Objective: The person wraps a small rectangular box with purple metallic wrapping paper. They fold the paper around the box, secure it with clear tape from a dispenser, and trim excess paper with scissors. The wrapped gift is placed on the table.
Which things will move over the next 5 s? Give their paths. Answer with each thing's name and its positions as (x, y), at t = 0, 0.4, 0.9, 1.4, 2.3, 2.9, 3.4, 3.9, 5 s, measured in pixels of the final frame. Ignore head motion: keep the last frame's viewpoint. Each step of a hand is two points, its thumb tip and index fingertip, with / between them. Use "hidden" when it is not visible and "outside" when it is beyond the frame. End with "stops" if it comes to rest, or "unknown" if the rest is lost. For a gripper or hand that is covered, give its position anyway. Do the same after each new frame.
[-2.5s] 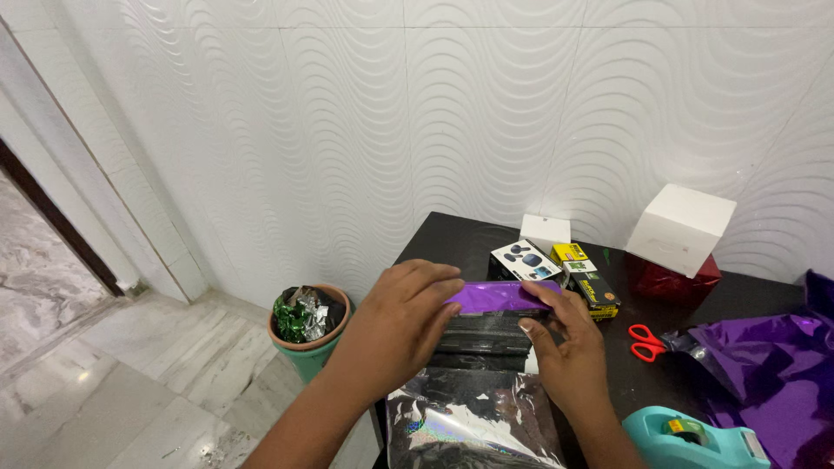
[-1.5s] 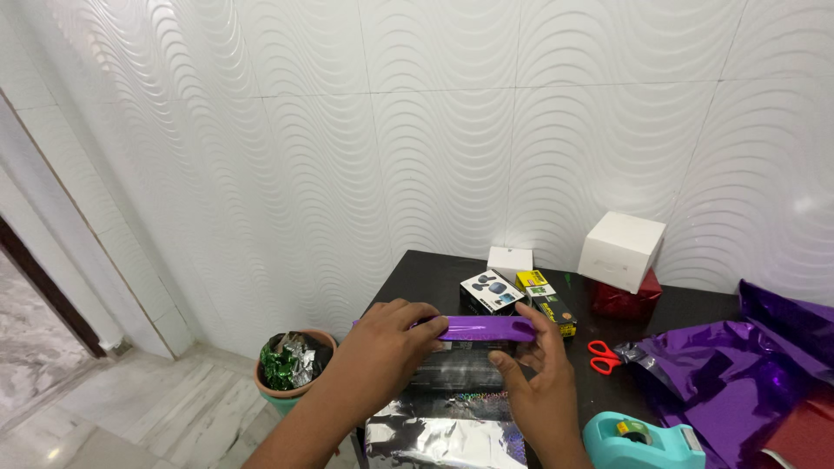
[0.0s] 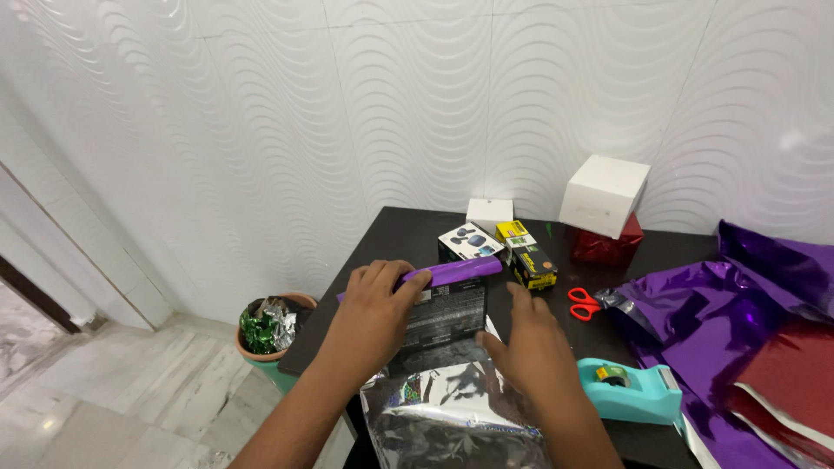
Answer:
black rectangular box: (440, 317) (443, 316) (440, 311) (424, 309) (427, 308) (429, 312) (429, 310) (433, 315) (429, 308)
purple wrapping sheet with silver backing: (440, 375) (437, 383) (438, 376) (424, 370) (426, 366) (426, 373) (427, 375) (430, 378) (439, 366)
left hand: (413, 301)/(427, 275) (423, 307)/(428, 277) (416, 309)/(420, 274) (389, 321)/(331, 268) (396, 329)/(348, 274) (398, 302)/(395, 275) (397, 297)/(394, 279) (386, 313)/(413, 280) (385, 296)/(392, 280)
right hand: (484, 341)/(517, 288) (477, 338)/(503, 282) (473, 336)/(502, 293) (468, 327)/(494, 290) (468, 331)/(495, 300) (469, 331)/(496, 300) (468, 331)/(496, 300) (469, 335)/(494, 305) (656, 350)/(658, 340)

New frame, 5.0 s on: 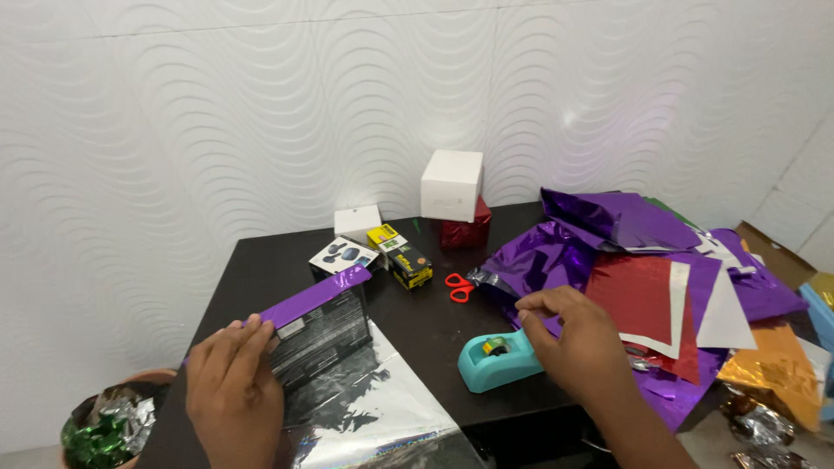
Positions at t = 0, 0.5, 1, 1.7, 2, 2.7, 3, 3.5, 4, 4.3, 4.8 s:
right hand: (523, 313)/(523, 304) (518, 329)/(517, 323) (518, 328)/(528, 327) (516, 317)/(521, 324) (524, 348)/(522, 339) (526, 335)/(543, 336) (527, 330)/(542, 334) (545, 324)/(552, 330) (548, 319)/(552, 324) (550, 317)/(555, 320) (559, 319)/(569, 320)

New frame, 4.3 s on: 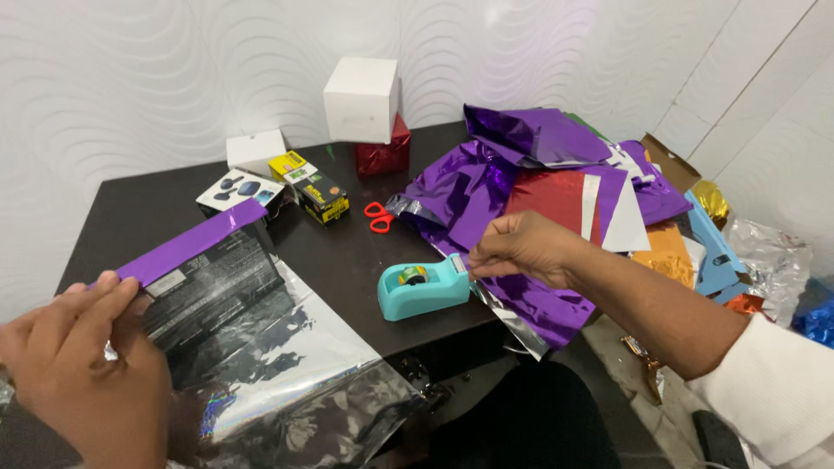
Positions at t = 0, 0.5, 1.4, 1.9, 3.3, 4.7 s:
purple wrapping sheet with silver backing: (253, 362) (260, 364) (266, 359) (261, 354) (263, 358) (235, 369)
piece of clear tape: hidden hidden (472, 269) (462, 276) (367, 325) (192, 289)
left hand: (130, 327)/(131, 309) (133, 316)/(136, 303) (140, 311)/(144, 299) (137, 305)/(137, 289) (147, 306)/(144, 289) (142, 318)/(141, 287)
right hand: (476, 254)/(481, 257) (485, 256)/(495, 256) (482, 260)/(495, 259) (478, 265)/(489, 272) (385, 322)/(388, 333) (205, 280)/(216, 298)

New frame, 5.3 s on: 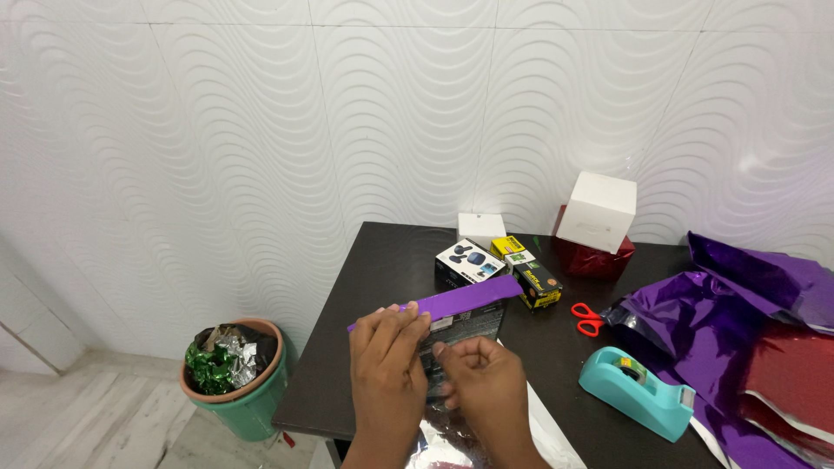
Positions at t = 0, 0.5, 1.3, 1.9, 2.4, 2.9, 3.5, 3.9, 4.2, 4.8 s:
black rectangular box: (453, 331) (441, 339) (436, 350) (453, 343) stops
turquoise tape dispenser: (636, 392) (636, 392) (636, 392) (636, 392) (636, 392) (638, 395) (632, 386) (638, 379) (640, 377) (634, 369)
piece of clear tape: (435, 337) (439, 321) (438, 319) hidden hidden hidden hidden hidden hidden hidden
left hand: (414, 336)/(424, 315) (415, 340)/(425, 315) (415, 340)/(426, 319) (424, 336)/(429, 315) (584, 423)/(587, 414) (649, 418)/(615, 325) (632, 410)/(612, 333) (631, 402)/(625, 334) (631, 402)/(636, 338) (623, 392)/(624, 336)
right hand: (440, 340)/(447, 358) (448, 341)/(448, 318) (445, 330)/(443, 308) (716, 366)/(720, 361) (673, 354)/(669, 349) (678, 359)/(662, 356) (670, 371)/(659, 369) (671, 384)/(668, 369) (674, 391)/(673, 382) (677, 377)/(685, 385)

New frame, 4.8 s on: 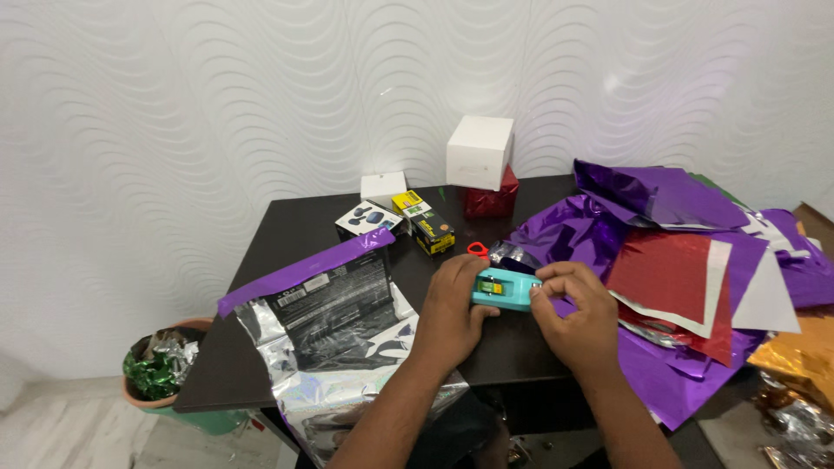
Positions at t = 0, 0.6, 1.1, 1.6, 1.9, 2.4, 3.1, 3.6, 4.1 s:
left hand: (497, 311)/(487, 261) (490, 310)/(478, 263) (489, 310)/(477, 264) (488, 310)/(475, 263) (487, 308)/(473, 262) (487, 309)/(479, 261) (479, 286)/(477, 270) stops
right hand: (538, 289)/(545, 294) (561, 278)/(555, 284) (558, 282)/(556, 280) (559, 279)/(557, 273) (553, 283)/(558, 269) (555, 279)/(557, 271) (557, 279)/(560, 264) (536, 292)/(540, 269) (529, 300)/(536, 286)

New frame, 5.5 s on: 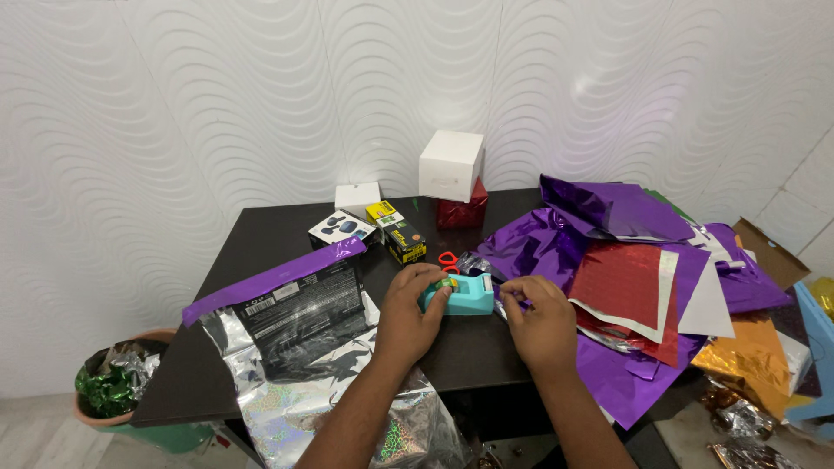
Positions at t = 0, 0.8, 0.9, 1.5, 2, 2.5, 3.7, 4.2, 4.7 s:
purple wrapping sheet with silver backing: (313, 373) (313, 373) (313, 373) (313, 373) (313, 373) (313, 373) (313, 373) (274, 391) (272, 388)
piece of clear tape: (498, 292) (496, 291) (498, 292) (500, 289) (507, 282) (455, 355) (261, 335) (250, 303) (248, 300)
left hand: (446, 292)/(444, 278) (444, 290)/(442, 277) (445, 290)/(443, 277) (443, 289)/(440, 273) (447, 284)/(441, 271) (438, 349)/(452, 362) (239, 321)/(232, 320) (236, 290)/(234, 290) (237, 291)/(232, 288)
right hand: (505, 296)/(507, 287) (496, 298)/(498, 286) (497, 300)/(499, 285) (507, 294)/(511, 278) (519, 286)/(528, 281) (463, 352)/(469, 352) (280, 343)/(277, 347) (260, 315)/(259, 323) (257, 317)/(262, 331)

